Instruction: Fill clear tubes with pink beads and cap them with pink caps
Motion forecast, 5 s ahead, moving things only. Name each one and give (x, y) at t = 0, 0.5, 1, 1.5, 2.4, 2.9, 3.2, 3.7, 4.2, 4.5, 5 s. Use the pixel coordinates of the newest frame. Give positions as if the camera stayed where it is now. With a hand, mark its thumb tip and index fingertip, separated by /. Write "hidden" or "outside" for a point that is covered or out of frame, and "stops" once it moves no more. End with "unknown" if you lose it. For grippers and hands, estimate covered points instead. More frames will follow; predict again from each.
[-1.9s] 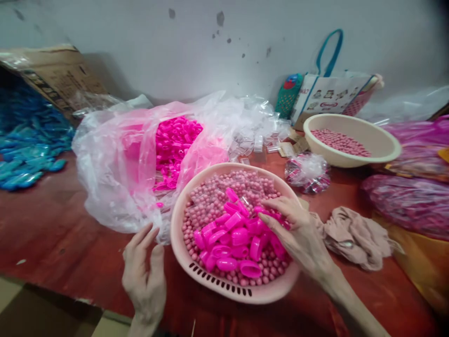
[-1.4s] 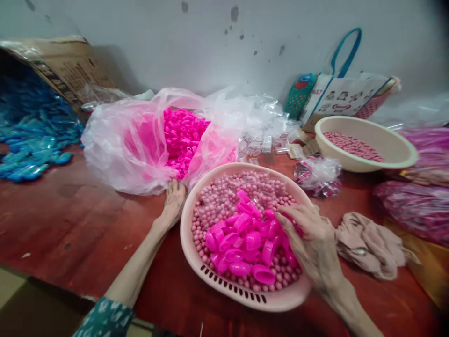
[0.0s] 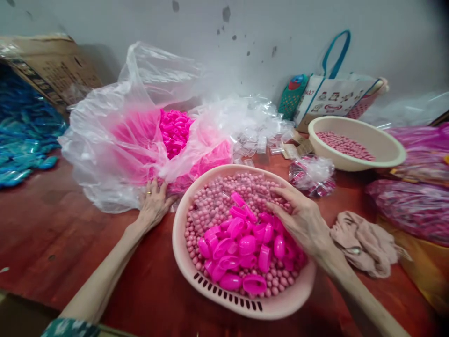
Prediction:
clear plastic bag of pink caps: (147, 140) (140, 147) stops
clear tube of pink beads: hidden (274, 200) (233, 217) (202, 221) (209, 221) (213, 228) (224, 238) (230, 236) (239, 234) stops
pink flip cap: hidden hidden hidden (238, 203) (236, 207) (217, 216) (232, 226) (236, 225) (247, 224) stops
left hand: (172, 194)/(166, 182) (162, 195)/(162, 187) (245, 232)/(243, 207) (214, 224)/(211, 211) (220, 224)/(220, 211) (227, 236)/(229, 216) (236, 244)/(240, 219) (242, 241)/(250, 223) (251, 242)/(257, 229) (251, 242)/(257, 226) (253, 239)/(256, 225)
right hand: (270, 203)/(267, 192) (266, 202)/(267, 201) (246, 220)/(244, 216) (241, 217)/(237, 204) (239, 217)/(234, 200) (243, 237)/(218, 225) (240, 228)/(236, 226) (253, 230)/(234, 226) (256, 232)/(249, 226) (259, 234)/(248, 230) (261, 234)/(246, 225)

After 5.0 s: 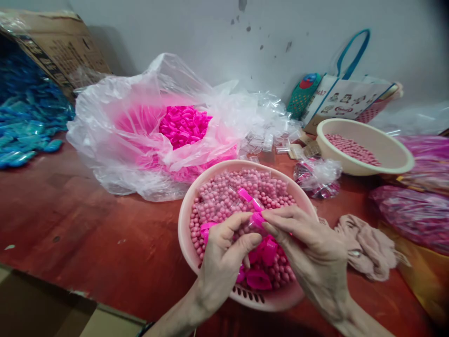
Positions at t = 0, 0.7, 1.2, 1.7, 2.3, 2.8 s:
pink flip cap: (257, 221) (250, 212) (256, 218) (258, 220) (250, 217) (257, 215)
left hand: (261, 233)/(265, 220) (252, 221)/(253, 201) (252, 224)/(255, 207) (259, 227)/(264, 210) (251, 223)/(252, 206) (254, 226)/(249, 196)
right hand: (270, 229)/(258, 218) (242, 240)/(257, 207) (274, 237)/(257, 215) (275, 235)/(259, 218) (267, 236)/(252, 217) (260, 228)/(257, 209)

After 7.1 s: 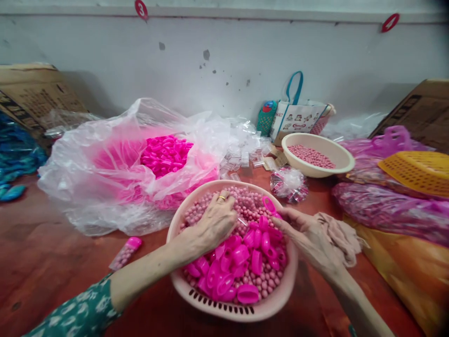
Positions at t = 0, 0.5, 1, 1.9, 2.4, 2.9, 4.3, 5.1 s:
clear tube of pink beads: (240, 222) (245, 218) (250, 215) (224, 232) (221, 227) (220, 224) (215, 234) (218, 241)
pink flip cap: (269, 206) (268, 212) (269, 207) (234, 225) (226, 212) (223, 210) (228, 223) (227, 230)
left hand: (230, 226)/(238, 222) (251, 226)/(256, 222) (258, 224)/(264, 223) (240, 243)/(236, 240) (234, 227)/(229, 229) (232, 223)/(232, 217) (231, 232)/(233, 223) (230, 244)/(234, 224)
right hand: (275, 220)/(269, 216) (273, 225)/(267, 218) (275, 217)/(268, 203) (255, 238)/(236, 224) (240, 216)/(228, 210) (236, 211)/(227, 205) (228, 253)/(228, 220) (223, 256)/(221, 230)

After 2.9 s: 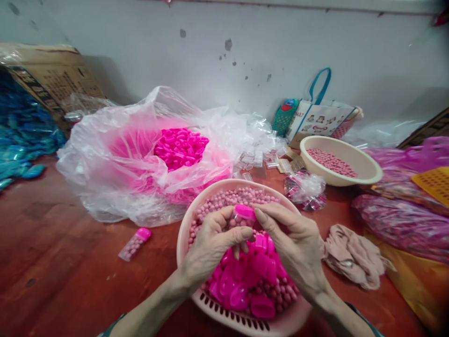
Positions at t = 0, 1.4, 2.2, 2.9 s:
clear tube of pink beads: (241, 228) (235, 238) (237, 246) (224, 241)
pink flip cap: (245, 213) (247, 227) (246, 236) (237, 230)
left hand: (254, 229)/(253, 222) (252, 239)/(253, 228) (250, 251)/(253, 229) (233, 242)/(232, 212)
right hand: (259, 217)/(250, 209) (245, 260)/(247, 224) (239, 263)/(241, 235) (226, 264)/(232, 226)

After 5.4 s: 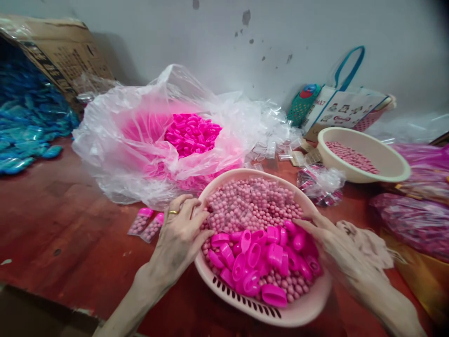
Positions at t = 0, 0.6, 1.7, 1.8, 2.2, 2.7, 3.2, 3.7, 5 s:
clear tube of pink beads: hidden (216, 222) (238, 237) (240, 237) (244, 241) (238, 246) (239, 250) (242, 260) (245, 245)
pink flip cap: (291, 227) (299, 209) (249, 220) (250, 221) (248, 219) (244, 222) (247, 225) (247, 234) (257, 232)
left hand: (207, 225)/(210, 217) (219, 223)/(217, 219) (250, 234)/(250, 230) (250, 234)/(250, 232) (252, 233)/(255, 223) (246, 233)/(250, 219) (247, 231)/(250, 213) (251, 241)/(254, 230) (262, 244)/(258, 255)
right hand: (309, 236)/(297, 224) (294, 226)/(284, 220) (250, 220)/(249, 215) (251, 221)/(250, 218) (250, 218)/(252, 221) (262, 235)/(249, 227) (233, 265)/(244, 223) (254, 260)/(242, 237) (254, 268)/(260, 215)

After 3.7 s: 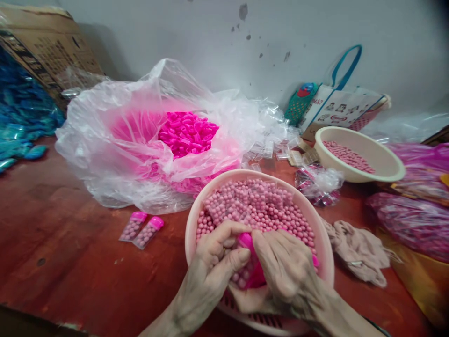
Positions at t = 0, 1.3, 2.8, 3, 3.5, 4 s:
clear tube of pink beads: (241, 270) (244, 253) (251, 261) (251, 261) (245, 254) (247, 263)
pink flip cap: (246, 242) (257, 238) (264, 242) (263, 241) (258, 242) (258, 249)
left hand: (250, 249)/(253, 237) (262, 252)/(258, 263) (258, 249)/(268, 259) (261, 250)/(267, 265) (260, 246)/(266, 259) (262, 254)/(258, 272)
right hand: (254, 269)/(241, 244) (254, 277)/(260, 220) (262, 257)/(261, 223) (266, 252)/(261, 222) (242, 279)/(257, 222) (244, 269)/(257, 226)

